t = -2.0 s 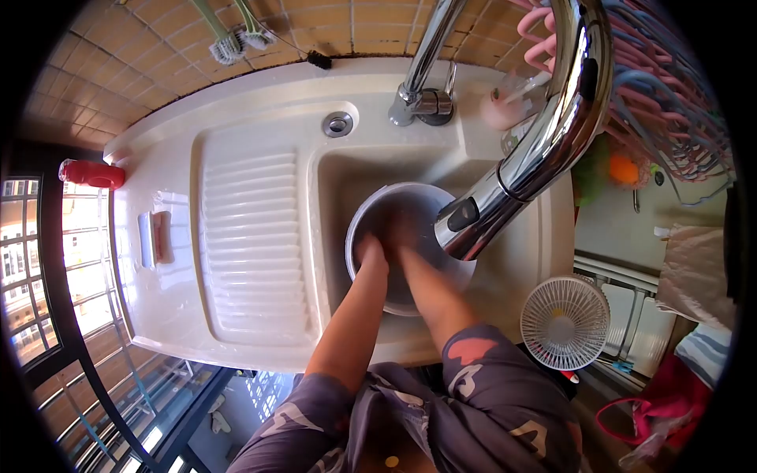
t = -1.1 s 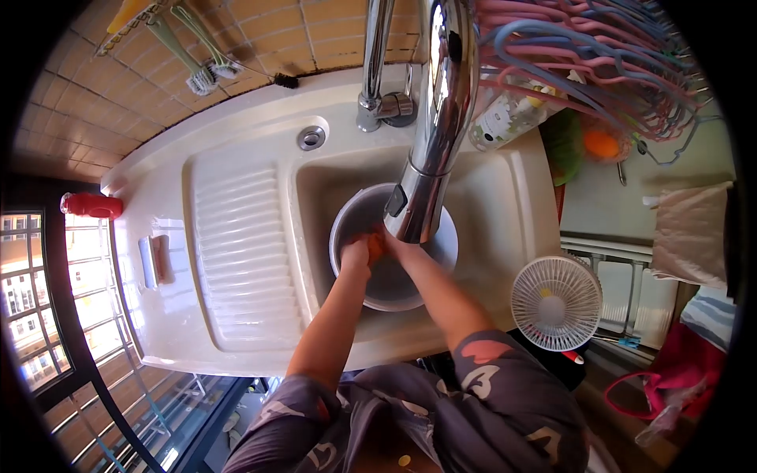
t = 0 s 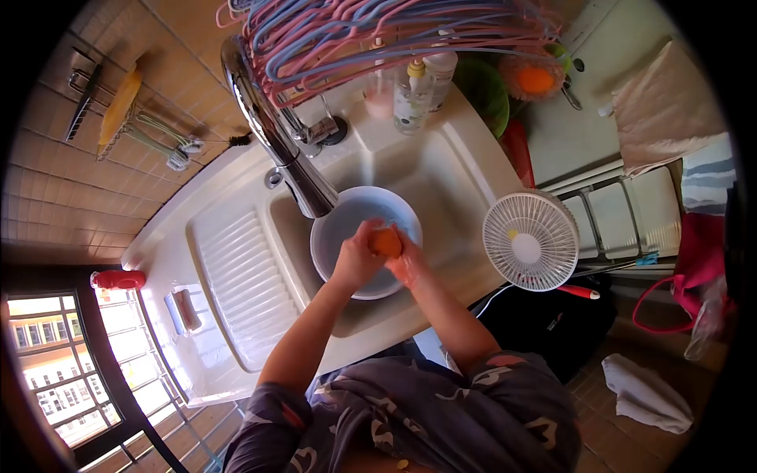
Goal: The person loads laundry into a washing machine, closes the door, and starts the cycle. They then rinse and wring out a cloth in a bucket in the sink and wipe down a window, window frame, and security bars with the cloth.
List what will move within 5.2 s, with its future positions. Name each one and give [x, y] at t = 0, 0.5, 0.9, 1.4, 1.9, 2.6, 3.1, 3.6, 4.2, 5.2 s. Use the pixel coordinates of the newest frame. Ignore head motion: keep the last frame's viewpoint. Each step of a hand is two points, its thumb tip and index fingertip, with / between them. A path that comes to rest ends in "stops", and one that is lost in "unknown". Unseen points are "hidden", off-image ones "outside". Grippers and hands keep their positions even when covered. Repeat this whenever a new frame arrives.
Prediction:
orange cloth: [386, 242] [376, 266] [354, 281] [324, 301] [294, 320] [210, 463] outside [150, 457] outside outside
left hand: [385, 253]/[381, 227] [376, 255]/[367, 247] [367, 230]/[369, 242] [371, 257]/[381, 261] [298, 322]/[281, 300] [211, 470]/[201, 467] outside outside outside outside
right hand: [395, 226]/[383, 228] [367, 243]/[368, 252] [378, 225]/[372, 240] [372, 256]/[380, 261] [291, 322]/[290, 315] [216, 461]/[206, 455] outside [147, 459]/[148, 461] outside outside

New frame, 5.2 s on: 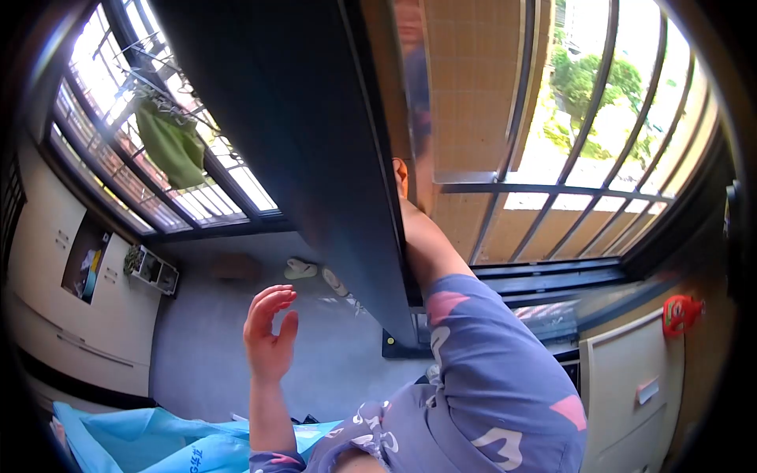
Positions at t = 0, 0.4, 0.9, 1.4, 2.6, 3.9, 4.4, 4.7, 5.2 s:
orange cloth: [401, 176] [395, 218] [440, 223] [378, 163] [391, 163] [395, 202] [404, 216] [454, 248] [469, 234]
left hand: [294, 316]/[288, 298] [330, 337]/[326, 321] [328, 314]/[322, 297] [372, 269]/[296, 241] [376, 279]/[311, 245] [377, 283]/[312, 242] [378, 276]/[316, 245] stops
right hand: [372, 179]/[376, 176] [356, 224]/[354, 227] [446, 202]/[436, 201] [391, 151]/[388, 155] [379, 165]/[377, 168] [386, 175]/[382, 178] [409, 194]/[402, 196] [463, 242]/[452, 243] [480, 222]/[478, 209]

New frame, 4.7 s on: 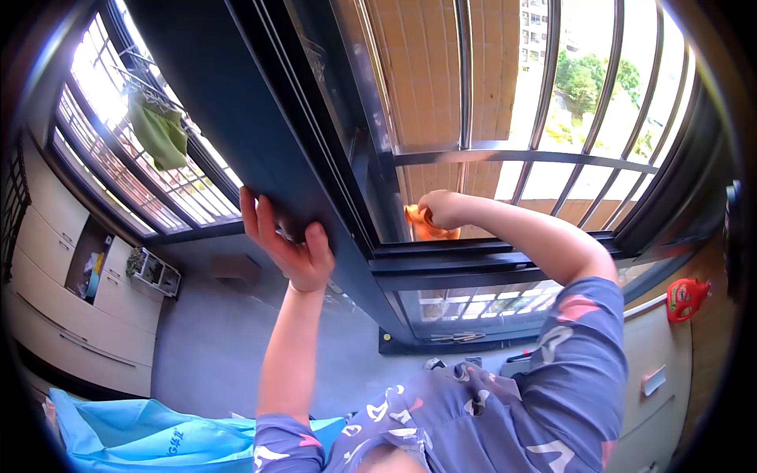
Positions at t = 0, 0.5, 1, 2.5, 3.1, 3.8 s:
orange cloth: [428, 225] [429, 198] [359, 157] [330, 66] [364, 136] hidden
left hand: [315, 225]/[258, 195] [315, 221]/[259, 194] [316, 224]/[253, 195] [314, 214]/[255, 185] stops
right hand: [436, 218]/[426, 220] [438, 185]/[437, 173] [331, 129]/[334, 129] [305, 40]/[313, 46] [334, 118]/[328, 126] [334, 176]/[329, 194]

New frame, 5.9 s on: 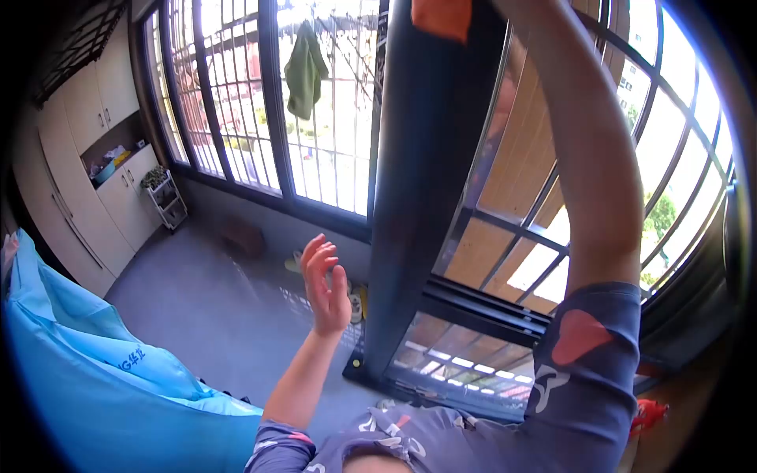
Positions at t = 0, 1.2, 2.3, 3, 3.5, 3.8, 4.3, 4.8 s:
orange cloth: hidden [384, 295] [385, 364] [382, 333] [374, 322] [391, 325] stops

